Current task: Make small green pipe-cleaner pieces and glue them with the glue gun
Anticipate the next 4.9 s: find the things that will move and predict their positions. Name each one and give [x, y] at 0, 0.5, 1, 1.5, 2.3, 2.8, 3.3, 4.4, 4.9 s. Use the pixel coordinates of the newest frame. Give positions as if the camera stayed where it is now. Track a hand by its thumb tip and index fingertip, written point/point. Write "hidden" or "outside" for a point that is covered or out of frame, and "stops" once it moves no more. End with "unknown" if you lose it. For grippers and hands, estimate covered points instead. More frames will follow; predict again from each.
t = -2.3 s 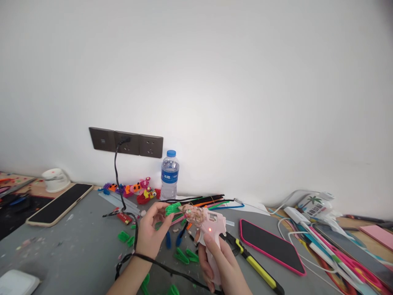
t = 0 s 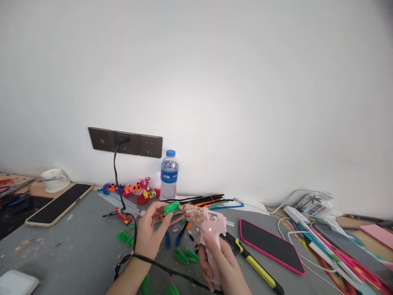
pink hot glue gun: [211, 226] [211, 226] [211, 225] [212, 225] [219, 220] [218, 222] [69, 263] [48, 244] [48, 244]
right hand: [205, 231]/[197, 245] [205, 231]/[198, 246] [206, 231]/[196, 245] [206, 230]/[199, 246] [214, 226]/[202, 236] [219, 231]/[201, 233] outside/[77, 268] outside [200, 227]/[200, 233]

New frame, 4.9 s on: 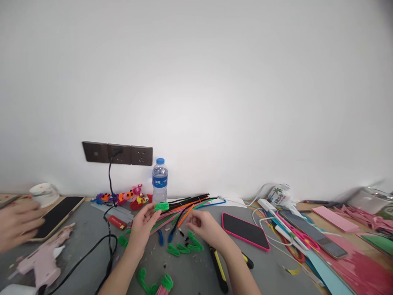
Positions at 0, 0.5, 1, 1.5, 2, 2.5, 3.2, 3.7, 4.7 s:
green folded pipe-cleaner bundle: [161, 206] [163, 207] [165, 209] [169, 213] [171, 216] [173, 217] stops
small green pipe-cleaner piece: [174, 251] [172, 248] [181, 218] [187, 209] [190, 212] [188, 213] [186, 213] [187, 214] [184, 212]
left hand: [162, 208]/[159, 204] [164, 209]/[162, 207] [165, 211]/[163, 209] [168, 215]/[166, 214] [171, 217]/[169, 219] [172, 217]/[169, 220] [171, 216]/[170, 214] stops
right hand: [188, 223]/[189, 227] [177, 250]/[173, 249] [181, 220]/[184, 225] [188, 211]/[186, 209] [189, 211]/[189, 213] [188, 210]/[189, 214] [188, 211]/[190, 216] [187, 212]/[188, 210] [189, 210]/[190, 211]

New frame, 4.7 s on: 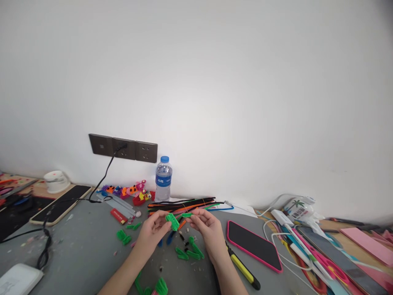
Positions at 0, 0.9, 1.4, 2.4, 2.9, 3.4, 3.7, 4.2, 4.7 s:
small green pipe-cleaner piece: [186, 216] [188, 213] [187, 214] [181, 218] [180, 222] [182, 220] stops
right hand: [191, 215]/[193, 215] [194, 213]/[195, 214] [193, 214]/[194, 217] [184, 219]/[188, 223] [179, 222]/[182, 227] [182, 229]/[181, 228] [183, 229]/[181, 230] [186, 219]/[188, 225] [185, 221]/[187, 228]

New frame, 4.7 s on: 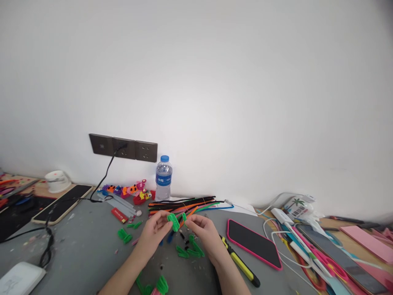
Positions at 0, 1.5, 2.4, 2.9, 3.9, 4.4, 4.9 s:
green folded pipe-cleaner bundle: [174, 221] [174, 223] [171, 220] [173, 223] [174, 233] [174, 242] [175, 241]
small green pipe-cleaner piece: [184, 217] [195, 215] [186, 217] [185, 215] [187, 222] [180, 235] [179, 236]
left hand: [175, 222]/[172, 218] [176, 223]/[172, 219] [171, 216]/[170, 219] [173, 217]/[174, 220] [175, 222]/[174, 229] [178, 229]/[179, 239] [177, 227]/[179, 237]
right hand: [185, 220]/[187, 227] [196, 213]/[195, 207] [190, 216]/[190, 218] [190, 216]/[191, 219] [194, 218]/[193, 222] [184, 229]/[184, 237] [183, 230]/[183, 238]

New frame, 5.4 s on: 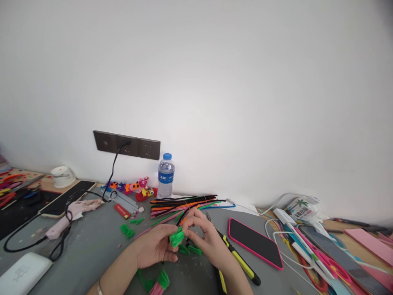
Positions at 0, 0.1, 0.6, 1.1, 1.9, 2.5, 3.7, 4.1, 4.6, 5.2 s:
green folded pipe-cleaner bundle: [176, 238] [176, 238] [177, 238] [178, 229] [176, 219] stops
small green pipe-cleaner piece: [181, 234] [181, 233] [181, 234] [180, 224] [179, 219] stops
left hand: [180, 224]/[181, 233] [180, 224]/[181, 233] [180, 225]/[178, 231] [179, 220]/[174, 225] [179, 221]/[176, 218] [178, 222]/[176, 219] stops
right hand: [184, 228]/[184, 235] [184, 228]/[184, 235] [185, 229]/[184, 235] [194, 215]/[192, 218] [183, 226]/[182, 225] [186, 224]/[184, 226] [185, 223]/[184, 228] stops

